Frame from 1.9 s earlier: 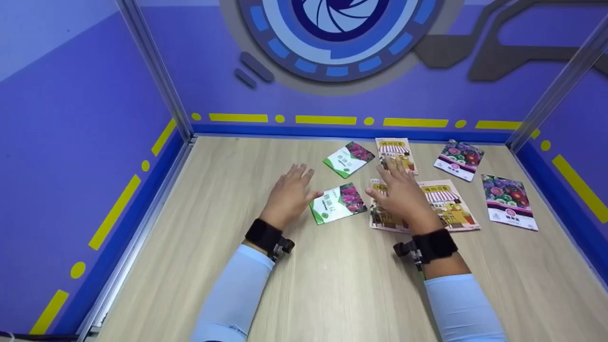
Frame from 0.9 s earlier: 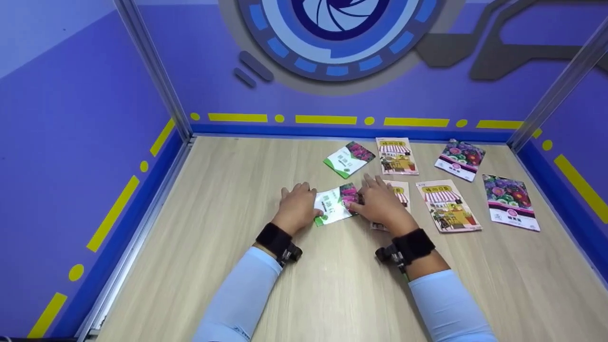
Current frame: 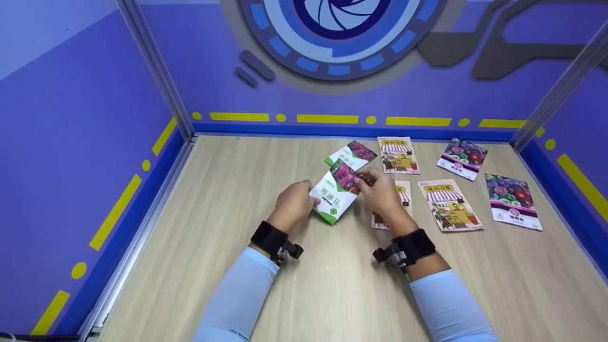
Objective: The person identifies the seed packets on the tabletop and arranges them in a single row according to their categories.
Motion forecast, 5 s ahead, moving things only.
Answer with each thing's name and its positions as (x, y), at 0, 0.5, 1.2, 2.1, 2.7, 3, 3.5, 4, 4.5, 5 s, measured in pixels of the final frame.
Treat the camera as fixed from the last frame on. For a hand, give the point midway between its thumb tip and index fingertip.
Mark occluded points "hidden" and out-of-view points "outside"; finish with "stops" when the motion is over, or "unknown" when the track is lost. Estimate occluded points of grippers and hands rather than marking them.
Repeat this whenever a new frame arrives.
green and white seed packet: (335, 192) (339, 177) (341, 161) (340, 158) (341, 157) (342, 158) (333, 164) (331, 182) (331, 197) (326, 200)
left hand: (320, 201) (325, 194) (329, 185) (325, 179) (326, 178) (326, 178) (319, 182) (318, 198) (318, 210) (330, 210)
right hand: (359, 180) (364, 169) (361, 171) (361, 171) (362, 170) (363, 170) (354, 176) (349, 195) (345, 209) (342, 216)

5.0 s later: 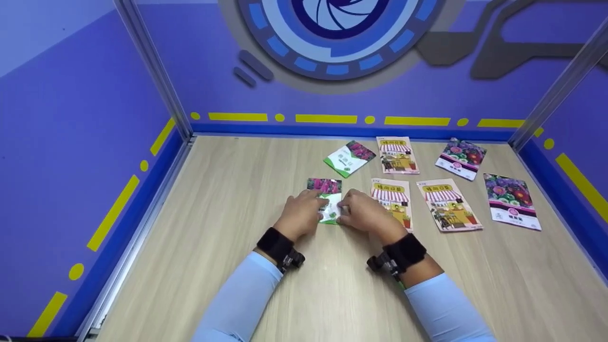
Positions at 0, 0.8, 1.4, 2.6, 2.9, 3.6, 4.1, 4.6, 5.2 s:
green and white seed packet: (324, 200) (260, 185) (234, 187) stops
green and white seed packet: (350, 159) (350, 159) (350, 159) (352, 159) (351, 156) (320, 183) (310, 190) (282, 189) (266, 188)
left hand: (328, 210) (263, 197) (239, 194) (285, 188) (298, 192) (315, 199) (309, 205) (287, 204) (268, 202)
right hand: (340, 216) (375, 208) (376, 211) (346, 188) (341, 191) (332, 214) (322, 224) (331, 217) (332, 218)

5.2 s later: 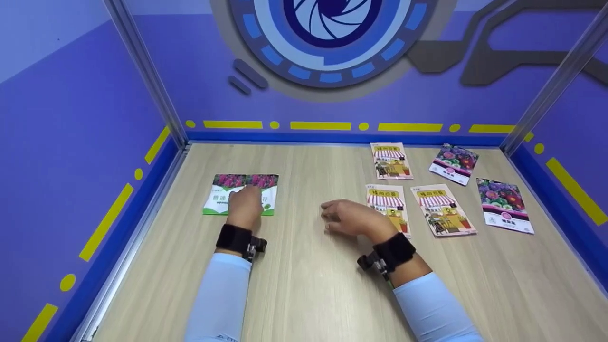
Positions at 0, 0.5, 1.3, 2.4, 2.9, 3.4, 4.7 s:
pink and yellow seed packet: (388, 209) (388, 209) (388, 209) (382, 209) (349, 207) (323, 199) (291, 192)
left hand: (263, 209) (256, 208) (263, 205) (348, 223) (341, 222) (315, 218) (294, 208)
right hand: (327, 225) (328, 225) (331, 220) (389, 218) (357, 209) (340, 222) (328, 226)

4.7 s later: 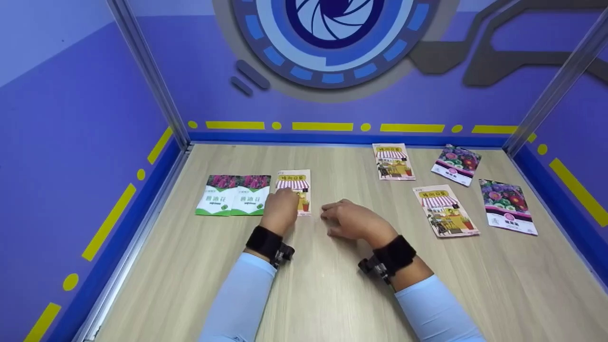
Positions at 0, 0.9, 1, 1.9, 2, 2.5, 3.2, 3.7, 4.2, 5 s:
pink and yellow seed packet: (393, 161) (393, 161) (393, 161) (393, 161) (393, 162) (377, 168) (334, 191) (329, 190) (323, 191) (323, 191)
left hand: (296, 208) (290, 206) (292, 206) (339, 217) (339, 216) (336, 215) (332, 214) (331, 221) stops
right hand: (330, 227) (329, 228) (331, 226) (387, 191) (389, 190) (375, 198) (336, 225) (344, 215) (341, 217) (361, 206)

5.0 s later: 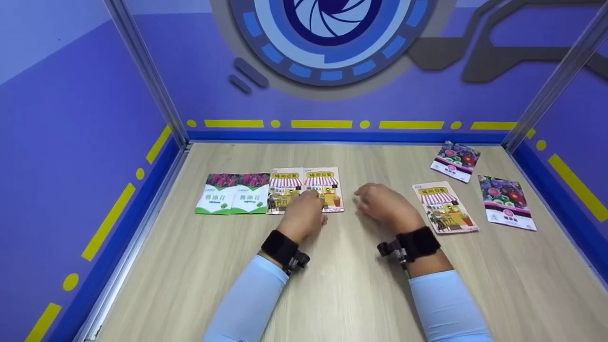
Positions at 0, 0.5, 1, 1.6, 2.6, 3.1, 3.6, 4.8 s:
pink and yellow seed packet: (445, 207) (441, 206) (438, 204) (386, 187) (362, 187) stops
left hand: (327, 217) (343, 222) (346, 219) (342, 218) (337, 220) (346, 219) (349, 220) (372, 229)

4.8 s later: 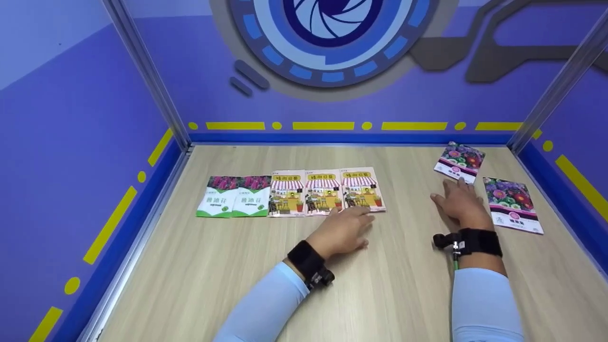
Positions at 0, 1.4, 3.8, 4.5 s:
purple flower seed packet: (459, 162) (400, 185) stops
purple flower seed packet: (512, 205) (512, 205) hidden (436, 184)
left hand: (374, 232) (363, 231) (355, 222) (352, 221)
right hand: (442, 191) (403, 203) unknown

